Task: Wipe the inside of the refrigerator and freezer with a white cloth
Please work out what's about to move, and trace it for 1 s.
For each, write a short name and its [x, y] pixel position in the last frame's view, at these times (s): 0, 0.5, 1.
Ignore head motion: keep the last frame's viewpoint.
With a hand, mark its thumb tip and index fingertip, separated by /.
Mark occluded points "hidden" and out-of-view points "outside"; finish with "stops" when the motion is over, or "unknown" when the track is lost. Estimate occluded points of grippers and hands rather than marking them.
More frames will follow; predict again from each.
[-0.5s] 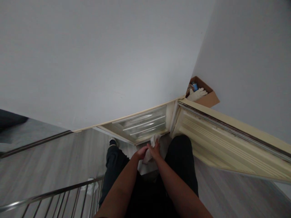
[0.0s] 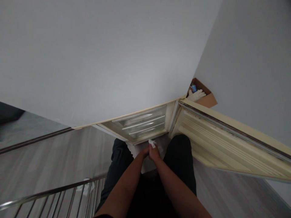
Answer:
left hand: [156, 144]/[158, 145] [153, 141]/[153, 141] [152, 144]/[150, 146]

